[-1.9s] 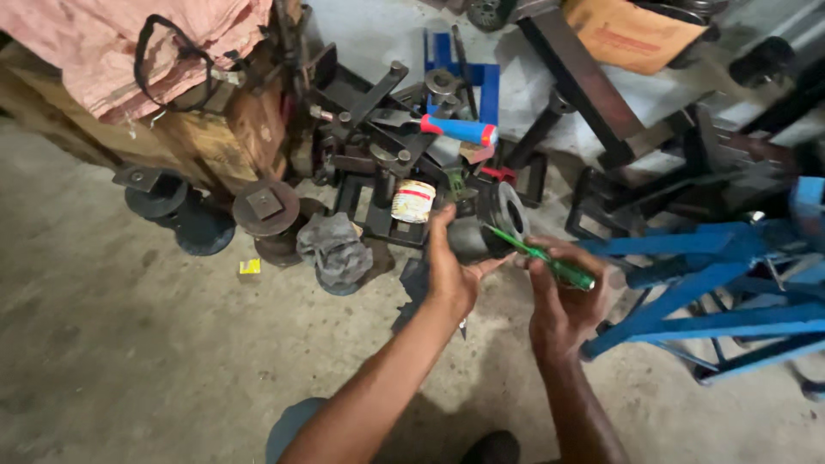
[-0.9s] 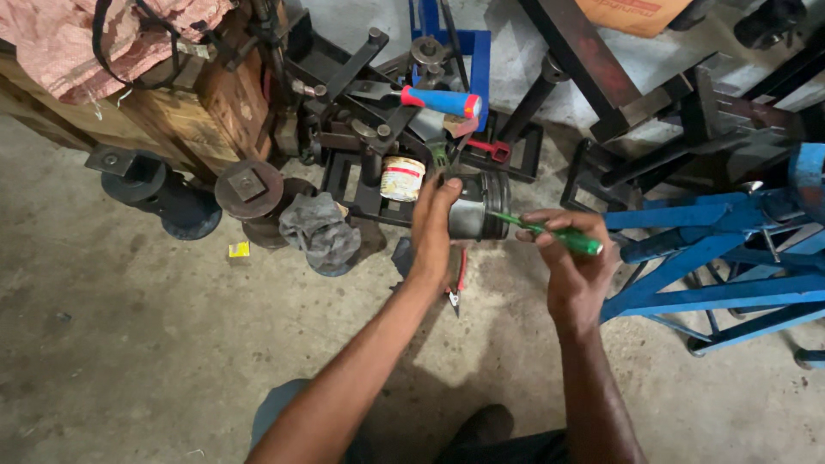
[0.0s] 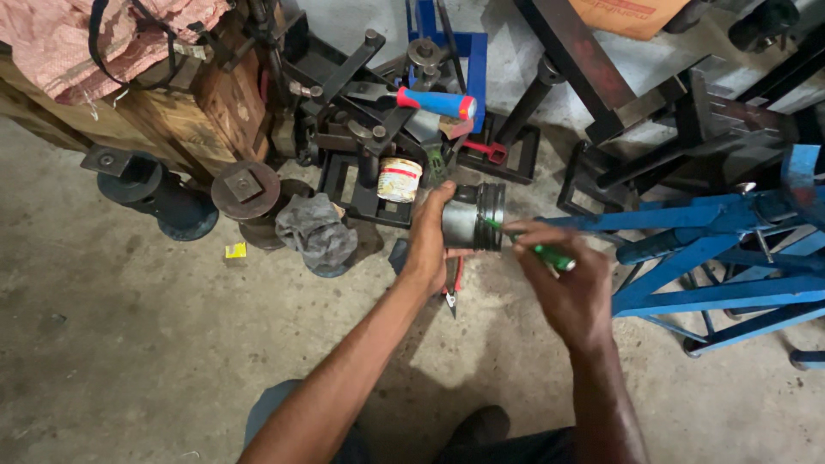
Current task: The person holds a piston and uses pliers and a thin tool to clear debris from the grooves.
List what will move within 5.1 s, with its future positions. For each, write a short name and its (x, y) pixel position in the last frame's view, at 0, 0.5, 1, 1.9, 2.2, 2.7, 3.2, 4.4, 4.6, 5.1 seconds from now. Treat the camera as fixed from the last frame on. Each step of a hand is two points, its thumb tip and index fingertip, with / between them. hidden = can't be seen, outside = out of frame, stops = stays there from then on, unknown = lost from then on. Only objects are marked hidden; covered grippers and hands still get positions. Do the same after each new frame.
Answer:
grey metal piston: (473, 217) (473, 217) (474, 211) (466, 198) (470, 200) (468, 209) (465, 211) (455, 217) (457, 223) (459, 222)
thin green screwdriver: (534, 246) (542, 233) (547, 234) (521, 250) (524, 255) (515, 263) (508, 260) (494, 260) stops
left hand: (446, 188)/(458, 189) (441, 188)/(458, 193) (441, 185)/(452, 173) (420, 178)/(453, 175) (428, 176)/(456, 174) (434, 178)/(458, 181) (432, 181)/(457, 186) (423, 188)/(453, 203) (429, 191)/(455, 209) (429, 193)/(458, 215)
right hand: (519, 250)/(523, 241) (534, 240)/(544, 228) (544, 246)/(553, 229) (515, 262)/(515, 238) (525, 266)/(523, 248) (510, 273)/(509, 256) (505, 267)/(503, 248) (491, 268)/(489, 250) stops

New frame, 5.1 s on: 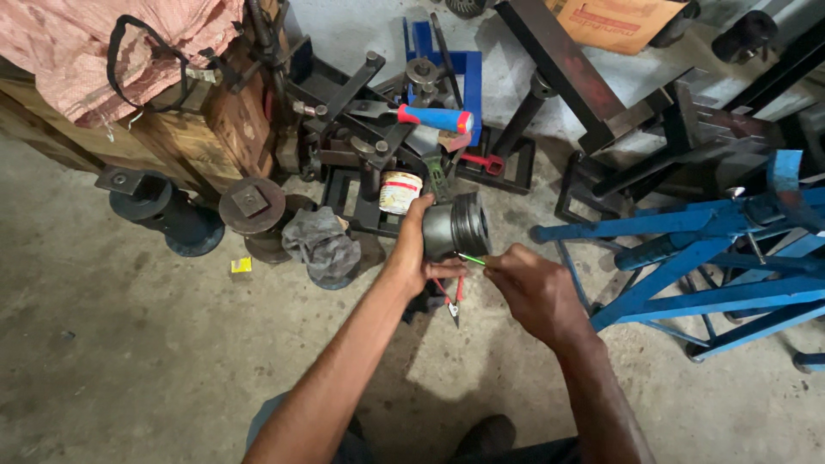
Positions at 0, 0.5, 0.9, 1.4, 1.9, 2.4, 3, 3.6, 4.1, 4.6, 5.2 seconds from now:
grey metal piston: (456, 227) (460, 229) (468, 227) (470, 226) (471, 228) (477, 228) (479, 227) (484, 232) (483, 242) (474, 263) (463, 268)
thin green screwdriver: (492, 267) (495, 273) (503, 271) (503, 270) (502, 269) (503, 268) (503, 268) (513, 269) (514, 264) (507, 272) (504, 275)
left hand: (427, 198)/(456, 220) (432, 198)/(458, 214) (438, 197)/(464, 214) (438, 199)/(467, 218) (438, 198)/(467, 219) (445, 197)/(471, 217) (448, 193)/(472, 218) (462, 200)/(474, 217) (466, 208)/(473, 237) (467, 227)/(472, 250) (462, 233)/(446, 245)
right hand: (490, 273)/(488, 260) (488, 281)/(486, 272) (493, 276)/(494, 268) (494, 274)/(496, 263) (491, 276)/(491, 273) (494, 273)/(497, 270) (497, 274)/(500, 270) (506, 272)/(514, 269) (491, 267)/(503, 222) (490, 276)/(494, 248) (482, 282)/(486, 261)

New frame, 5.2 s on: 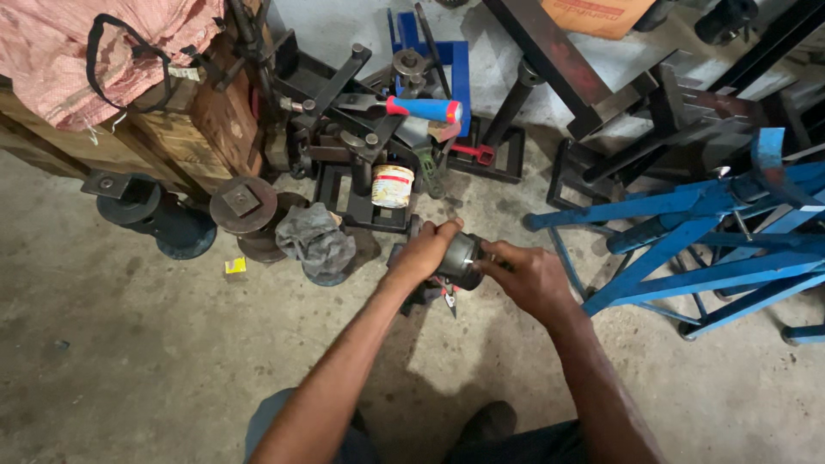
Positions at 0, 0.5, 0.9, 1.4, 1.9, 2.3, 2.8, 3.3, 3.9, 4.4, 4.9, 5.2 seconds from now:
grey metal piston: (458, 258) (456, 256) (453, 255) (451, 242) (474, 231) (470, 217) (440, 210) (431, 207) (441, 219) (426, 215) stops
thin green screwdriver: (499, 263) (495, 260) (491, 259) (532, 244) (522, 245) (511, 253) (494, 251) (501, 256) (515, 262) (477, 252) stops
left hand: (456, 223)/(441, 235) (451, 221)/(437, 236) (448, 221)/(430, 234) (436, 207)/(437, 213) (457, 215)/(456, 199) (454, 216)/(447, 193) (395, 184)/(442, 183) (385, 176)/(449, 175) (414, 180)/(447, 193) (394, 180)/(432, 190) (399, 186)/(436, 196) (400, 188)/(433, 197)
right hand: (477, 271)/(481, 250) (475, 265)/(481, 243) (469, 263)/(475, 241) (507, 239)/(512, 238) (507, 242)/(496, 242) (485, 246)/(498, 233) (485, 269)/(484, 233) (494, 261)/(487, 238) (511, 269)/(511, 247) (474, 256)/(477, 231) stops

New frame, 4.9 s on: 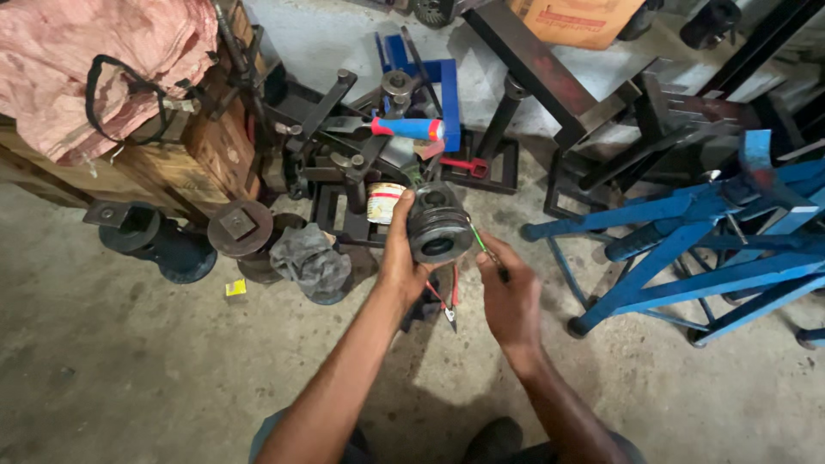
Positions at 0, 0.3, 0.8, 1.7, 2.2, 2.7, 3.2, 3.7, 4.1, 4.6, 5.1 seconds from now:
thin green screwdriver: (489, 254) (490, 250) (482, 242) (506, 244) (502, 250) (504, 247) (483, 248) (480, 238) (500, 252) (502, 251) (479, 248)
right hand: (483, 256)/(485, 233) (486, 255)/(482, 229) (481, 255)/(480, 228) (500, 251)/(495, 231) (495, 254)/(491, 235) (498, 252)/(493, 234) (476, 250)/(476, 226) (472, 238)/(477, 211) (493, 255)/(493, 232) (495, 257)/(490, 238) (476, 253)/(475, 229)

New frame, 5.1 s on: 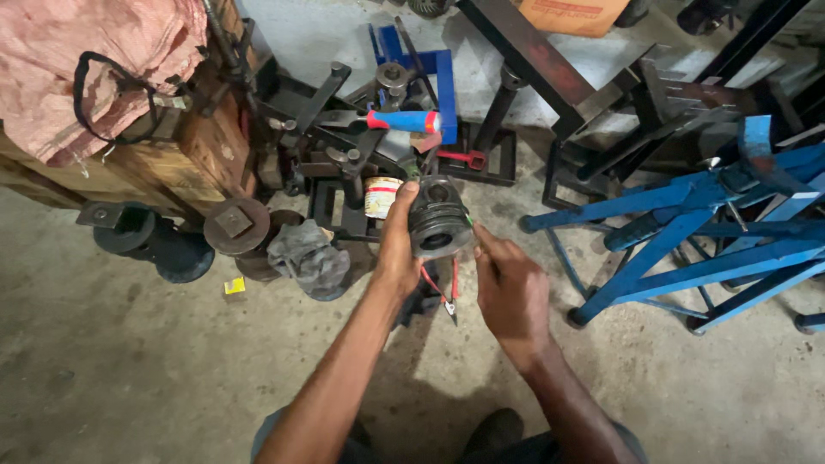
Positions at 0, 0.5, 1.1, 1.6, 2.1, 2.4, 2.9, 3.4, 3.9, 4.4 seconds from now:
thin green screwdriver: (483, 244) (519, 259) (492, 250) (493, 247) (492, 241) (492, 242) (497, 241) (510, 235) (488, 255) (490, 255)
left hand: (409, 187)/(434, 191) (436, 195)/(447, 200) (423, 189)/(430, 189) (421, 191)/(429, 188) (425, 189)/(427, 191) (417, 194)/(430, 195) (417, 195)/(429, 198) (394, 188)/(437, 190) (375, 186)/(442, 175) (383, 189)/(443, 187)
right hand: (481, 248)/(480, 224) (519, 263)/(509, 252) (485, 254)/(489, 234) (489, 248)/(486, 227) (489, 249)/(493, 229) (501, 240)/(489, 231) (490, 244)/(490, 225) (503, 242)/(503, 227) (486, 261)/(482, 231) (486, 260)/(480, 230)

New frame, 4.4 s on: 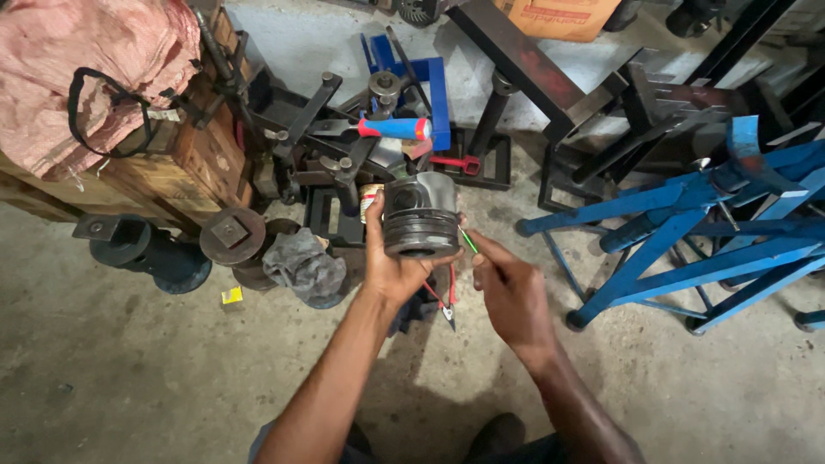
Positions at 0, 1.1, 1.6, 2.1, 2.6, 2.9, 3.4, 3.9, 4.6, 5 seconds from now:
grey metal piston: (420, 217) (431, 238) (487, 233) (468, 215) (463, 216) (466, 219) (467, 222) (467, 232) (467, 240) (470, 246)
thin green screwdriver: (481, 255) (505, 243) (509, 250) (514, 257) (511, 240) (509, 248) (512, 252) (510, 236) stops
left hand: (372, 195)/(431, 190) (396, 210)/(428, 211) (458, 231)/(466, 234) (423, 214)/(452, 229) (419, 216)/(452, 231) (420, 219)/(441, 226) (420, 219)/(443, 217) (421, 220)/(439, 214) (416, 217)/(437, 215) (421, 216)/(440, 221)
right hand: (477, 260)/(469, 231) (482, 244)/(495, 216) (527, 217)/(505, 232) (524, 216)/(504, 241) (506, 226)/(495, 234) (508, 231)/(493, 227) (502, 235)/(488, 228) (498, 244)/(488, 230) (487, 253)/(484, 237) (501, 247)/(489, 235)

